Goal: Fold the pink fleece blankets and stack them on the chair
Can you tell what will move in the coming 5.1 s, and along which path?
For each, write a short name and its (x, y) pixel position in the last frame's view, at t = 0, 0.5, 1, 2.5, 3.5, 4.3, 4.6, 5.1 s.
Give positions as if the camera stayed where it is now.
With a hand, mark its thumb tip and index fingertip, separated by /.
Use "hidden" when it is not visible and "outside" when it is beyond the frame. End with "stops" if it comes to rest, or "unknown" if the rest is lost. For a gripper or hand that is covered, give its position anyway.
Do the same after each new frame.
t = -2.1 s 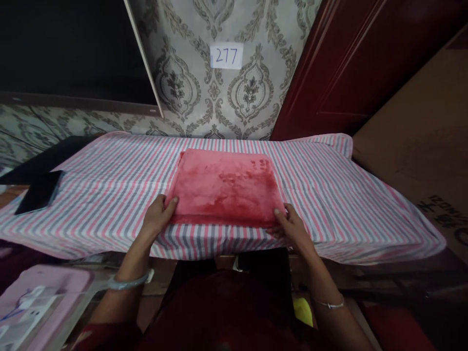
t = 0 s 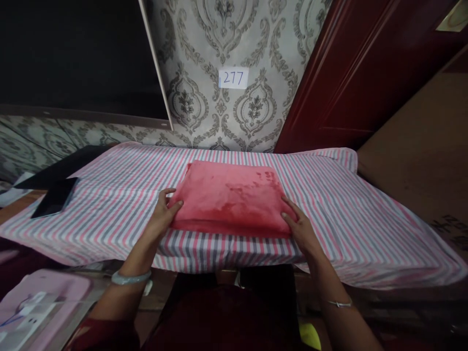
left hand: (185, 203)/(177, 194) (187, 190)/(179, 177) (231, 187)/(225, 173) (210, 177)/(213, 170) (228, 173)/(232, 169) (240, 181)/(242, 172) (245, 179)/(248, 170) (267, 183)/(272, 176)
right hand: (280, 213)/(281, 199) (280, 200)/(279, 189) (237, 184)/(240, 173) (193, 217)/(187, 199) (218, 209)/(210, 199) (222, 220)/(213, 206) (229, 216)/(222, 203) (246, 218)/(240, 203)

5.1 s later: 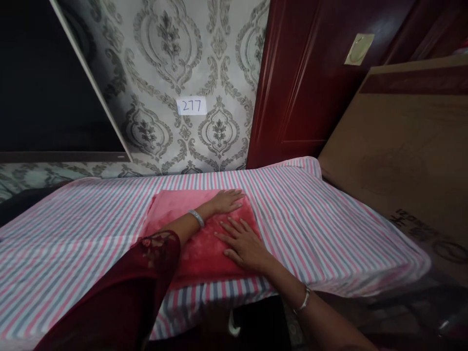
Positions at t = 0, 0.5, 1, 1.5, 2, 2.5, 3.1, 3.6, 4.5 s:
folded pink fleece blanket: (202, 237) (202, 237) (202, 237) (202, 237) (202, 237) (202, 237) (201, 235) (199, 236) (177, 245)
left hand: (241, 205)/(246, 196) (241, 206)/(245, 197) (240, 204)/(243, 193) (197, 225)/(202, 209) (195, 227)/(200, 210) (183, 256)/(187, 233) (147, 252)/(143, 236) (150, 239)/(143, 228) (116, 232)/(122, 219)
right hand: (221, 253)/(214, 235) (221, 255)/(213, 237) (223, 251)/(215, 234) (196, 276)/(187, 253) (201, 270)/(193, 247) (231, 256)/(225, 236) (259, 239)/(260, 224) (253, 228)/(251, 219) (242, 243)/(249, 217)

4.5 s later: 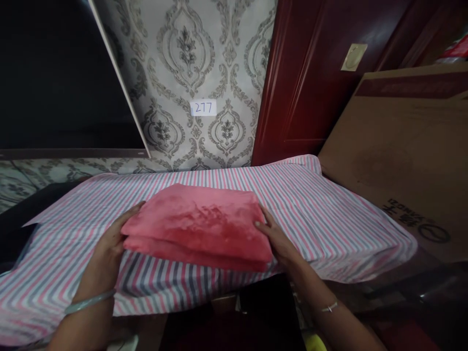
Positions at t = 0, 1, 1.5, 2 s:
folded pink fleece blanket: (199, 224) (204, 235) (204, 235) (218, 223)
left hand: (145, 214)/(148, 204) (166, 267)/(162, 258) (185, 243)/(173, 234) unknown
right hand: (255, 222)/(257, 205) (220, 194)/(219, 189) (216, 193)/(220, 192) (253, 197)/(257, 203)

